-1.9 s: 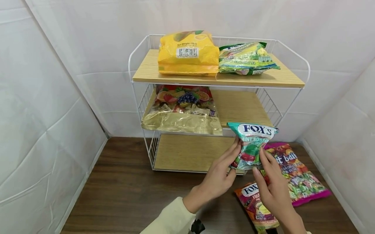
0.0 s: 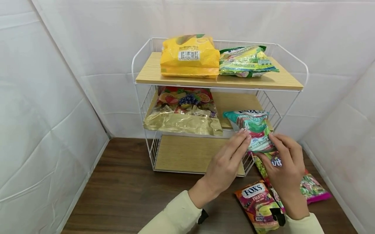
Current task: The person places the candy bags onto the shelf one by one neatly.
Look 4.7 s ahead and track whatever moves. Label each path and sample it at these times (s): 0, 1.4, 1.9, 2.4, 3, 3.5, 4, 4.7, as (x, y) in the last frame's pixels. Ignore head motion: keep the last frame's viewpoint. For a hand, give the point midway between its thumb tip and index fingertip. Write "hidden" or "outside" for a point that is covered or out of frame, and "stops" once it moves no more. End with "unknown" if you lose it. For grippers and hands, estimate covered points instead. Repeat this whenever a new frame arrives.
teal Fox's mint candy bag: (252, 129) (250, 122) (250, 120) (247, 115) (244, 113) (244, 114) (246, 112) (245, 109)
left hand: (247, 143) (252, 130) (251, 126) (247, 125) (244, 129) (246, 136) (249, 137) (246, 134)
right hand: (263, 143) (264, 129) (264, 127) (258, 125) (253, 128) (252, 133) (253, 136) (250, 133)

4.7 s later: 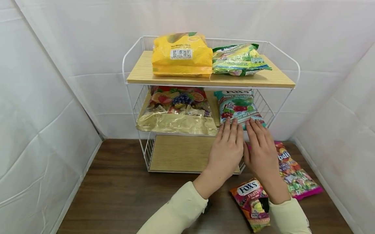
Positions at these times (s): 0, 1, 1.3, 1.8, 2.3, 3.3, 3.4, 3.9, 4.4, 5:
left hand: (241, 133) (241, 133) (242, 133) (241, 133) (241, 132) (237, 144) (236, 147) (235, 178) (238, 203) (243, 210)
right hand: (244, 132) (244, 132) (244, 131) (244, 132) (243, 131) (247, 151) (248, 155) (254, 175) (256, 188) (259, 193)

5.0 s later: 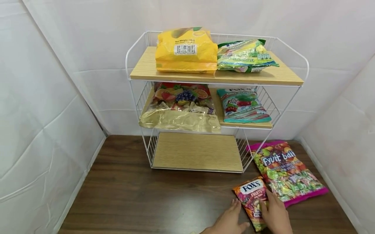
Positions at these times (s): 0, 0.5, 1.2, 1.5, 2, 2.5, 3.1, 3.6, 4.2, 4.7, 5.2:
orange and purple Fox's fruits candy bag: (255, 203) (250, 204) (239, 203) (232, 201) (218, 198) (210, 198) (209, 197) (206, 196) (202, 193) (194, 182) (179, 173)
left hand: (246, 209) (242, 202) (230, 196) (222, 196) (206, 192) (195, 190) (197, 192) (198, 193) (198, 193) (188, 183) (176, 176)
right hand: (262, 192) (258, 195) (251, 198) (245, 196) (232, 197) (227, 195) (225, 196) (218, 196) (211, 194) (202, 184) (189, 175)

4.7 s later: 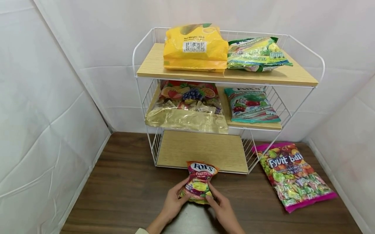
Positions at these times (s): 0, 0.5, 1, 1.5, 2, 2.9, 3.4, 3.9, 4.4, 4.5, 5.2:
orange and purple Fox's fruits candy bag: (199, 183) (185, 174) (178, 169) (177, 168) (177, 168) (178, 164) (179, 162) (179, 162) (178, 161) (177, 160) (177, 157)
left hand: (192, 182) (180, 175) (174, 174) (173, 172) (172, 172) (172, 170) (173, 168) (173, 173) (176, 180) (176, 179) (177, 176)
right hand: (207, 184) (193, 175) (187, 171) (185, 170) (186, 172) (188, 177) (185, 180) (183, 180) (183, 177) (182, 177) (182, 173)

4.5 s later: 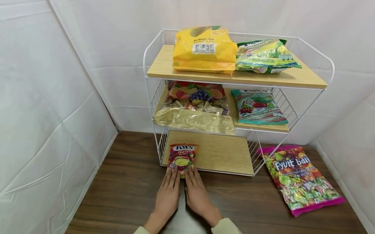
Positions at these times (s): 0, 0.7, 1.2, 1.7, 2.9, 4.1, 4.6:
orange and purple Fox's fruits candy bag: (183, 160) (182, 157) (182, 156) (182, 156) (182, 154) (182, 151) (182, 150)
left hand: (181, 179) (182, 175) (182, 174) (182, 175) (181, 175) (180, 173) (181, 170)
right hand: (187, 177) (187, 173) (185, 171) (191, 175) (194, 171) (188, 173) (188, 171)

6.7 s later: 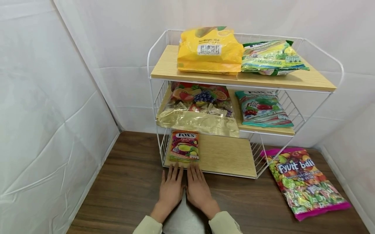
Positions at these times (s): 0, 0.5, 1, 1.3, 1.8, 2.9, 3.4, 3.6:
pink Fruit ball candy bag: (305, 181) (305, 181) (305, 181) (305, 181) (304, 181) (300, 184) (294, 187) (292, 188)
left hand: (186, 174) (196, 183) (214, 195) (224, 199) (240, 209) (266, 213) (270, 214) (269, 215)
right hand: (189, 174) (200, 180) (233, 179) (250, 181) (274, 181) (283, 184) (273, 187) (270, 186)

